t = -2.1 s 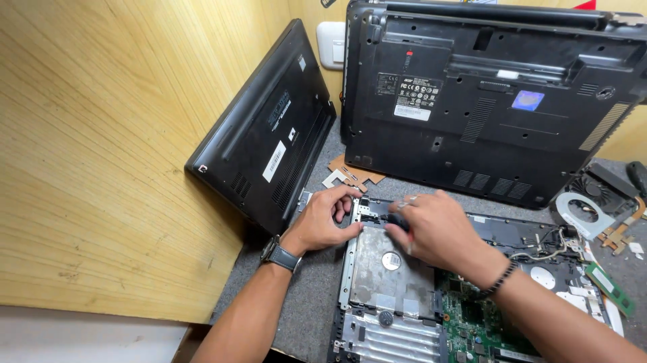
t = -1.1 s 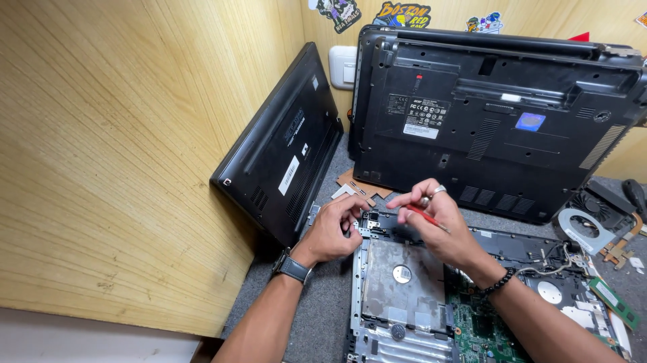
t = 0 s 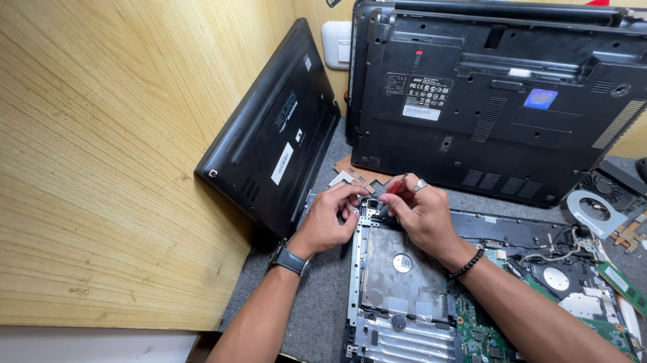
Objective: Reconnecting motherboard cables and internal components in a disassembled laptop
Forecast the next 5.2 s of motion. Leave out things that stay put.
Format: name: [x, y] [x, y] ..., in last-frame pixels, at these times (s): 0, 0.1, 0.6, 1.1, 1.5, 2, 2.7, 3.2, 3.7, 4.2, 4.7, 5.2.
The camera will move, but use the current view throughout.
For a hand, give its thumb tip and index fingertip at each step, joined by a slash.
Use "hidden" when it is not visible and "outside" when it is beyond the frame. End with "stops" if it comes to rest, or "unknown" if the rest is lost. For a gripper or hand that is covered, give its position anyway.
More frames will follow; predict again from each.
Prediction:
small red-handled screwdriver: [394, 189] [391, 191] [382, 193] [390, 189] [385, 188] [379, 193] [380, 195] [380, 193] [376, 195] stops
left hand: [356, 214]/[368, 194] [356, 214]/[369, 194] [356, 215]/[370, 196] [356, 215]/[369, 196] [378, 202]/[387, 172] [388, 197]/[386, 184] [389, 201]/[384, 189] [384, 194]/[386, 185] [387, 202]/[379, 194] [375, 189]/[371, 188] [340, 170]/[345, 168] [379, 200]/[376, 190]
right hand: [381, 194]/[382, 191] [378, 195]/[380, 194] [378, 199]/[376, 200] [379, 196]/[376, 195] [380, 196]/[376, 196] [374, 200]/[374, 201] [374, 204]/[371, 197] [380, 205]/[369, 185] [374, 209]/[366, 183] [376, 210]/[370, 199] [373, 208]/[365, 206] [373, 207]/[368, 195]

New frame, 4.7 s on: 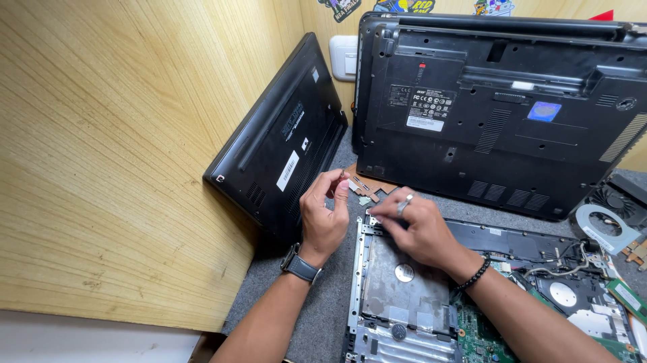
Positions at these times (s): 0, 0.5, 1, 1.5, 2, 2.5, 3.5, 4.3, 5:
small red-handled screwdriver: [382, 207] [381, 206] [387, 198] [385, 214] [385, 215] [387, 217] [389, 232] hidden hidden
left hand: [345, 178]/[349, 176] [382, 208]/[379, 198] [368, 215]/[375, 201] [366, 215]/[373, 203] stops
right hand: [377, 216]/[369, 214] [377, 214]/[372, 203] [396, 198]/[391, 198] [396, 217]/[405, 226] [400, 220]/[404, 227] [396, 221]/[411, 229] [405, 242]/[408, 251] [388, 236]/[392, 241] [393, 220]/[399, 229]

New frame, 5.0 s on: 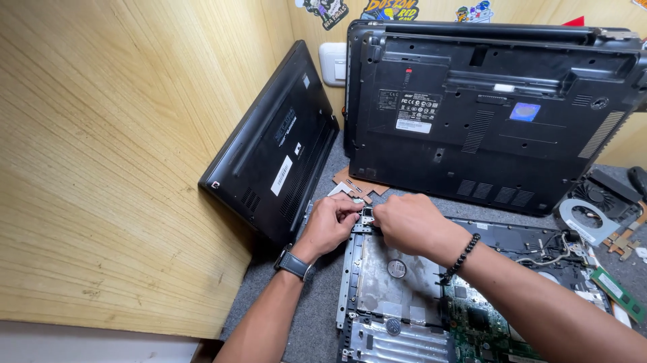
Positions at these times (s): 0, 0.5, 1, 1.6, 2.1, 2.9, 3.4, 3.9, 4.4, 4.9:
right hand: [385, 219]/[391, 228] [391, 232]/[398, 237] [386, 235]/[399, 238] [387, 233]/[394, 232] [385, 231]/[392, 229] [380, 223]/[393, 224] [380, 226]/[389, 227] [379, 232]/[392, 234] [375, 217]/[387, 220] [380, 228]/[392, 228]

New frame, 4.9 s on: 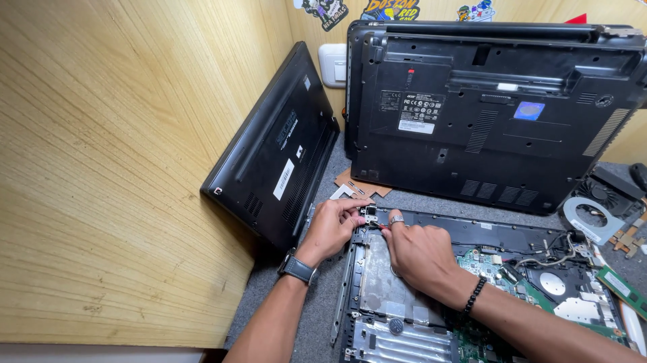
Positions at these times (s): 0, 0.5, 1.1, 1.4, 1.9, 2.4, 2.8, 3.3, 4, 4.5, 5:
right hand: [386, 231]/[397, 231] [378, 236]/[390, 241] [384, 228]/[392, 228] [382, 219]/[392, 221] [385, 233]/[395, 238] [385, 219]/[393, 221] [384, 229]/[394, 223] [382, 221]/[390, 224] [383, 219]/[393, 227] [386, 211]/[396, 213] [377, 202]/[387, 205]

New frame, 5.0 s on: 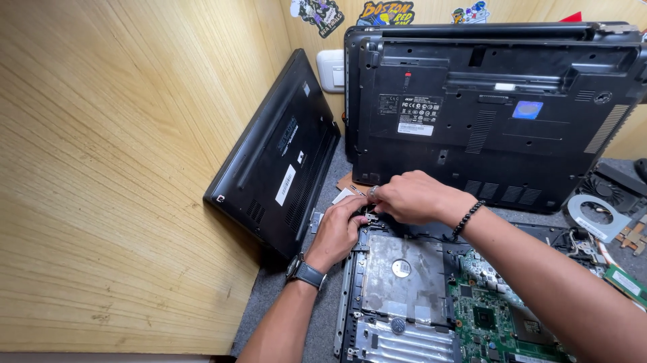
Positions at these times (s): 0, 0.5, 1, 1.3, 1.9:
right hand: [376, 204]/[386, 207] [377, 207]/[390, 213] [369, 208]/[371, 200] [381, 223]/[388, 205] [379, 218]/[387, 202]

